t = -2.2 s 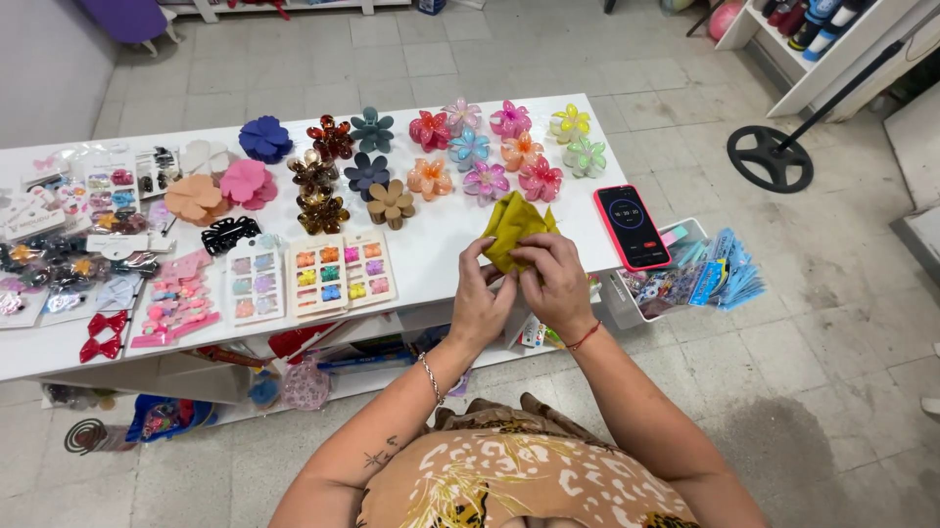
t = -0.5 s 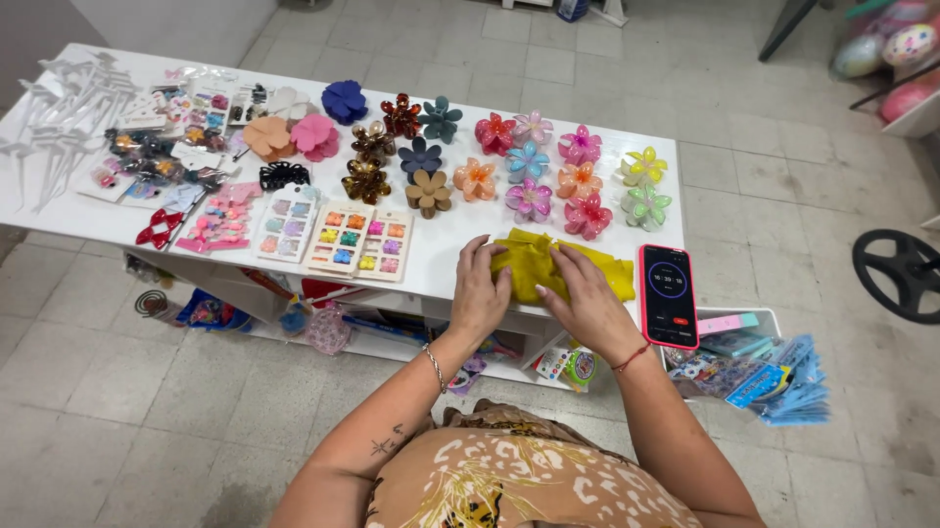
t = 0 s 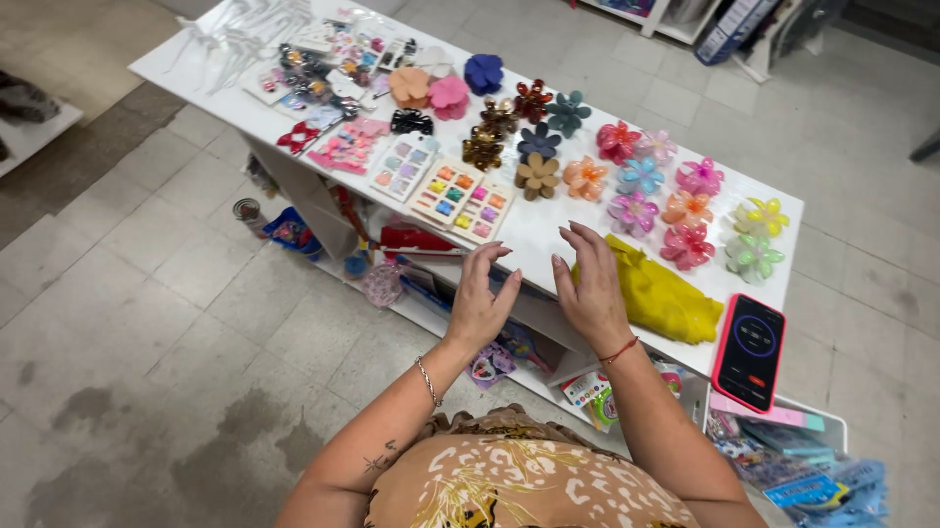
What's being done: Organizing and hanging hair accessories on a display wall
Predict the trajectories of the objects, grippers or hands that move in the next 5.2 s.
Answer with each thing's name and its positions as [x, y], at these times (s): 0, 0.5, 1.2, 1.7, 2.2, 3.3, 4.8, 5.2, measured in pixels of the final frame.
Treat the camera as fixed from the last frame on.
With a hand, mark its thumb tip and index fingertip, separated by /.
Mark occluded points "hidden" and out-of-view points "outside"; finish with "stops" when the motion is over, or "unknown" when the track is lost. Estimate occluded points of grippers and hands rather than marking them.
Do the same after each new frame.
white display hook: hidden hidden hidden hidden hidden [248, 5] outside [166, 32]
left hand: [518, 273]/[506, 250] [299, 273]/[283, 249] [123, 187]/[105, 164] [119, 55]/[109, 33] outside [242, 3]/outside outside [202, 6]/[217, 7]
right hand: [556, 259]/[561, 230] [334, 256]/[331, 227] [148, 175]/[140, 146] [131, 51]/[121, 23] [178, 1]/outside [241, 19]/[244, 5] outside [155, 21]/[153, 3]

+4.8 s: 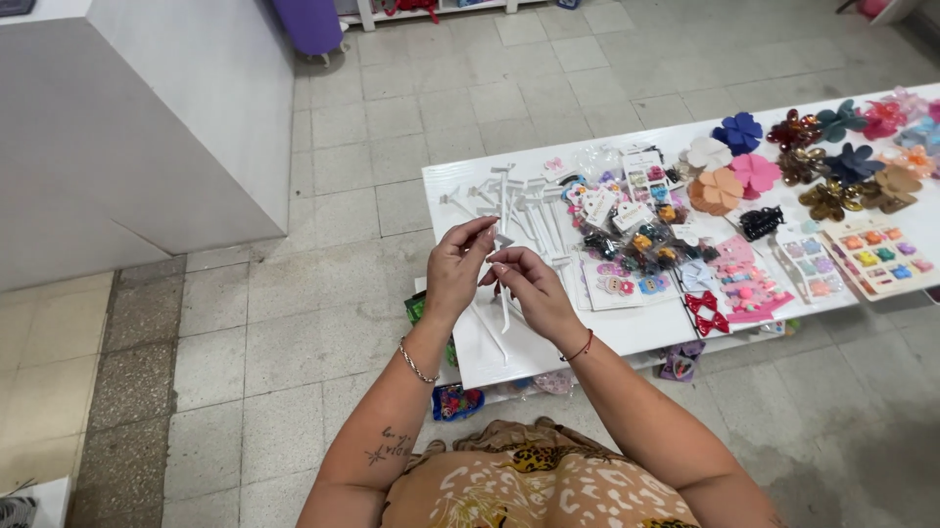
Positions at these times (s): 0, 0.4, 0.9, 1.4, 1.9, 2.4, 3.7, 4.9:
white display hook: [501, 279] [624, 323] outside outside outside outside hidden hidden
left hand: [489, 230]/[491, 217] [632, 267]/[628, 256] outside outside outside outside unknown
right hand: [495, 268]/[490, 256] [618, 321]/[618, 305] outside outside outside outside unknown

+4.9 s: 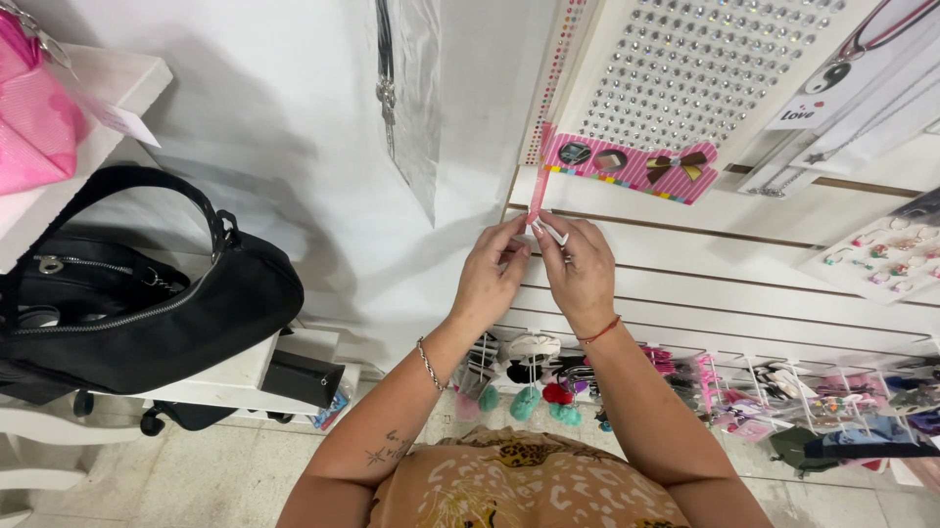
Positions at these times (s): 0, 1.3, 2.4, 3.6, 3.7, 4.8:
white display hook: [546, 227] [533, 243] [531, 242] hidden hidden hidden
left hand: [527, 249]/[525, 215] [512, 249]/[516, 215] [522, 269]/[518, 238] outside outside unknown
right hand: [540, 227]/[542, 211] [530, 244]/[524, 230] [533, 266]/[536, 246] outside outside unknown

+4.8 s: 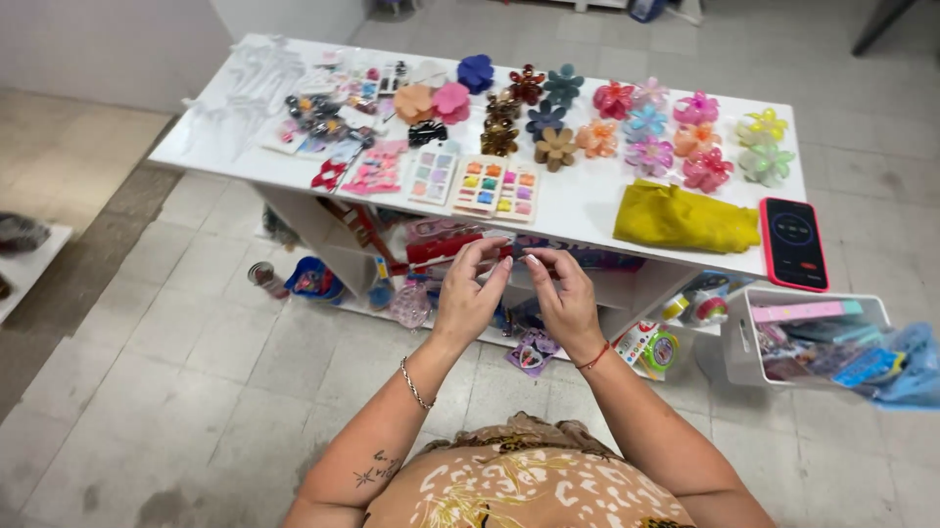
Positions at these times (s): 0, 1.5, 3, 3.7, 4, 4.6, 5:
light green flower hair clip: [765, 163] [795, 131] outside outside outside hidden hidden
left hand: [509, 261]/[506, 241] [781, 162]/[744, 144] [902, 320]/[902, 283] outside outside unknown
right hand: [533, 258]/[526, 249] [770, 161]/[778, 155] [915, 336]/outside outside outside unknown

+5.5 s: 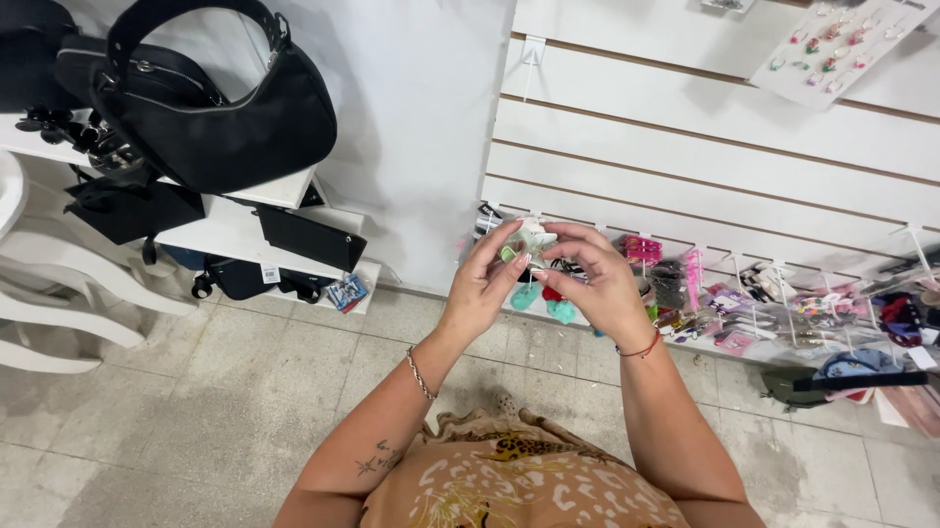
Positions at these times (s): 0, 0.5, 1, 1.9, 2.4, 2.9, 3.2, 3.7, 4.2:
light green flower hair clip: [526, 245] [537, 203] [551, 169] [523, 136] [517, 131] [518, 137] [519, 132] [517, 125] [521, 124]
left hand: [523, 258]/[519, 221] [535, 207]/[534, 169] [548, 163]/[547, 132] [518, 135]/[517, 111] [515, 123]/[509, 105] [511, 123]/[508, 100] [518, 116]/[526, 93] [517, 112]/[528, 96] [518, 120]/[526, 90]
right hand: [540, 275]/[543, 253] [550, 230]/[556, 215] [571, 183]/[569, 174] [539, 136]/[542, 132] [535, 120]/[535, 112] [535, 115]/[542, 99] [537, 113]/[543, 98] stops

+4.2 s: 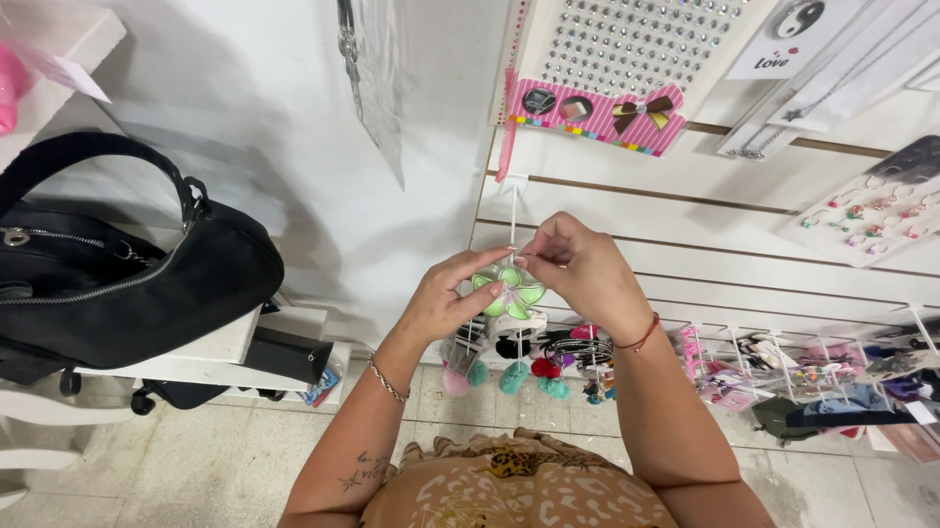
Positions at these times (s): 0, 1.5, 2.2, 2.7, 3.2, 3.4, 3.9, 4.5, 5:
light green flower hair clip: [508, 289] [506, 270] [508, 258] [505, 255] [504, 243] [502, 238] [502, 232] stops
left hand: [504, 285]/[511, 250] [507, 285]/[501, 237] [497, 256]/[504, 245] [501, 250]/[506, 240] [500, 230]/[506, 221] [503, 220]/[507, 211] [499, 212]/[503, 201] [497, 221]/[501, 212] [478, 242]/[476, 219]
right hand: [527, 267]/[535, 254] [517, 289]/[528, 250] [514, 268]/[523, 239] [516, 264]/[518, 250] [512, 250]/[516, 228] [510, 242]/[515, 221] [508, 235]/[514, 214] [510, 241]/[518, 224] [517, 258]/[526, 238]

